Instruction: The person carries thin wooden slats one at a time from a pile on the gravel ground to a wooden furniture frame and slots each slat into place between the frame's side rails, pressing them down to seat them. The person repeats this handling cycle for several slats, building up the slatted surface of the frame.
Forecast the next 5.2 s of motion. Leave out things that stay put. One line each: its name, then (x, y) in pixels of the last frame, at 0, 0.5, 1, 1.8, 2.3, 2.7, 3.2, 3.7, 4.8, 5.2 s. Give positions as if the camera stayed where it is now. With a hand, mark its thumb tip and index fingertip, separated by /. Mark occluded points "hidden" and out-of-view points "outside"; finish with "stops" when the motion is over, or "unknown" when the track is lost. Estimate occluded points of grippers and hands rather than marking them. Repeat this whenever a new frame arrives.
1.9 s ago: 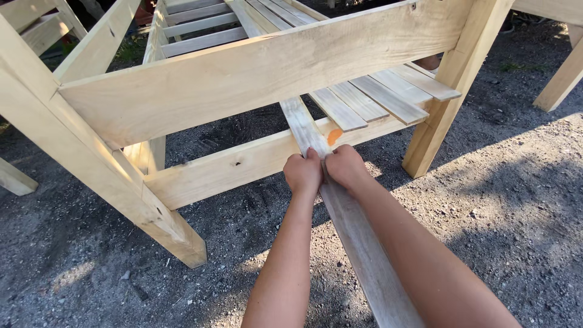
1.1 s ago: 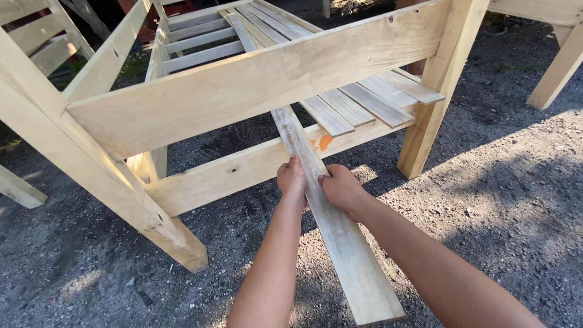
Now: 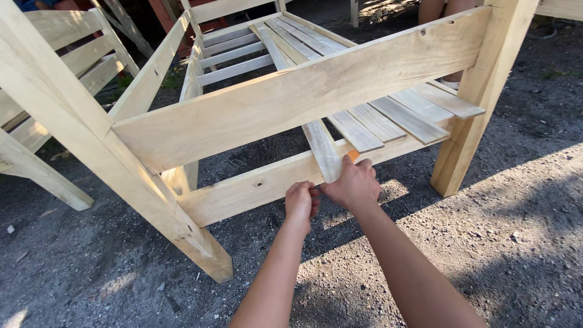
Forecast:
left hand: (308, 182)/(314, 184) (327, 177)/(322, 169) (347, 178)/(339, 166) (327, 171)/(323, 165) (309, 170)/(302, 153) (306, 165)/(293, 160) (303, 146)/(293, 156) (312, 128)/(310, 139) (310, 126)/(308, 129) (308, 136)/(306, 138)
right hand: (321, 190)/(349, 161) (328, 184)/(331, 159) (345, 180)/(341, 159) (328, 171)/(329, 156) (323, 169)/(324, 157) (322, 170)/(322, 155) (323, 172)/(323, 157) (324, 172)/(323, 155) (319, 166)/(319, 155) (316, 169)/(317, 156)

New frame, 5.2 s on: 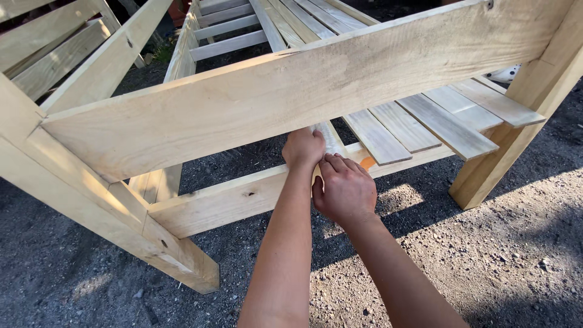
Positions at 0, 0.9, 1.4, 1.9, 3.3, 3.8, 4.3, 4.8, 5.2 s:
thin wooden slat: (327, 134) (330, 133) (329, 135) (340, 132) (264, 8) stops
left hand: (313, 133)/(310, 135) (316, 128)/(315, 134) (315, 128)/(311, 129) (317, 132)/(317, 141) (246, 218)/(215, 171) outside unknown
right hand: (321, 179)/(323, 163) (330, 176)/(329, 163) (324, 177)/(327, 166) (344, 173)/(343, 164) (278, 224)/(274, 168) outside unknown

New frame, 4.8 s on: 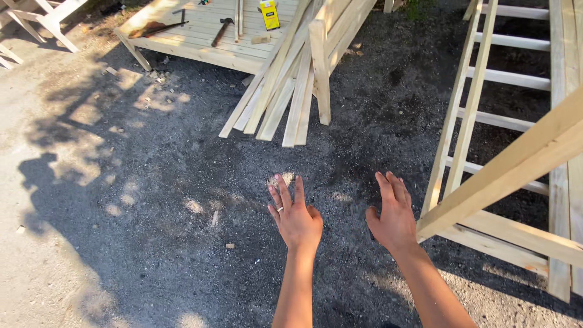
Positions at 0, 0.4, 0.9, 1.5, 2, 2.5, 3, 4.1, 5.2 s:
thin wooden slat: (299, 89) (299, 89) (299, 89) (299, 89) (299, 89) (299, 89) (313, 97) (313, 92) (312, 121)
left hand: (309, 209)/(297, 176) (341, 158)/(334, 129) (349, 112)/(342, 93) (325, 94)/(321, 82) (313, 91)/(313, 84) (298, 128)/(298, 123) (299, 131)/(296, 130) (309, 169)/(308, 167) (332, 176)/(333, 180)
right hand: (372, 208)/(380, 171) (358, 149)/(371, 117) (358, 112)/(368, 89) (326, 91)/(337, 72) (315, 86)/(325, 71) (302, 110)/(305, 100) (305, 128)/(314, 117) (302, 130)/(323, 123) (328, 182)/(342, 168)

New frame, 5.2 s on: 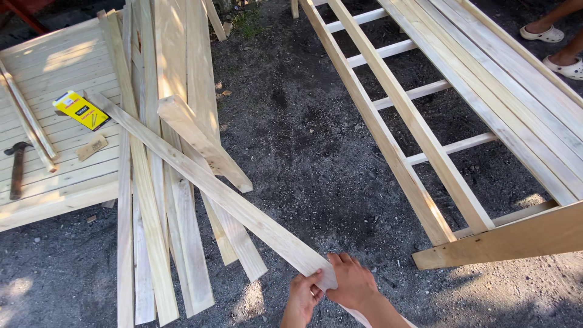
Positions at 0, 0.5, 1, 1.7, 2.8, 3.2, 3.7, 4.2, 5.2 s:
thin wooden slat: (232, 202) (238, 237) (300, 308) outside outside outside outside outside (514, 200)
left hand: (318, 266)/(319, 265) (292, 289)/(296, 288) outside outside outside outside outside (546, 299)/(532, 307) (526, 221)/(518, 222)
right hand: (333, 293)/(331, 254) outside/(346, 307) outside outside outside outside outside outside (526, 236)/(542, 222)

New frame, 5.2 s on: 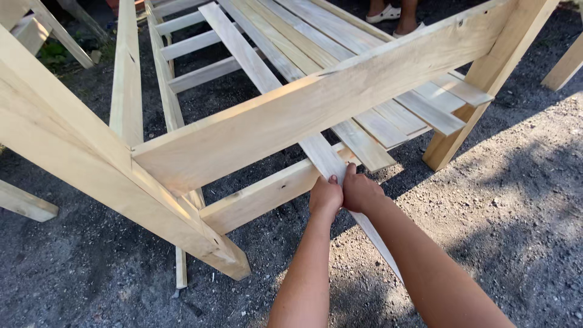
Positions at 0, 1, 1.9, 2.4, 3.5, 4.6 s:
thin wooden slat: (321, 153) (320, 154) (312, 147) (312, 145) (311, 157) (306, 145)
left hand: (332, 174)/(332, 180) (332, 176)/(332, 184) (363, 211)/(359, 218) (352, 196)/(348, 201) (360, 229)/(354, 232) (386, 199)/(368, 199)
right hand: (336, 194)/(354, 172) (355, 234)/(359, 169) (321, 189)/(327, 140) (332, 170)/(328, 163) (330, 205)/(335, 165) (317, 178)/(327, 142)

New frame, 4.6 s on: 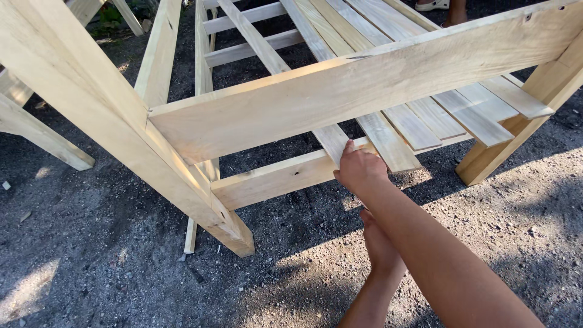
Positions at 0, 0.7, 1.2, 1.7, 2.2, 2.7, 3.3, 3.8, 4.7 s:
thin wooden slat: (330, 138) (334, 134) (338, 130) (343, 134) (355, 157) (355, 154) (327, 157) (326, 149) (337, 132)
left hand: (406, 209)/(387, 205) (416, 225)/(385, 214) (405, 202)/(381, 194) (403, 207)/(384, 200) (391, 204)/(380, 204) (392, 211)/(374, 204) (322, 202)/(321, 199) (341, 231)/(339, 227) (321, 168)/(339, 175)
right hand: (336, 174)/(353, 139) (340, 161)/(352, 137) (344, 171)/(350, 148) (355, 170)/(343, 143) (442, 314)/(452, 255) (429, 325)/(442, 270) (324, 201)/(348, 168) (316, 189)/(336, 157) (333, 180)/(347, 186)

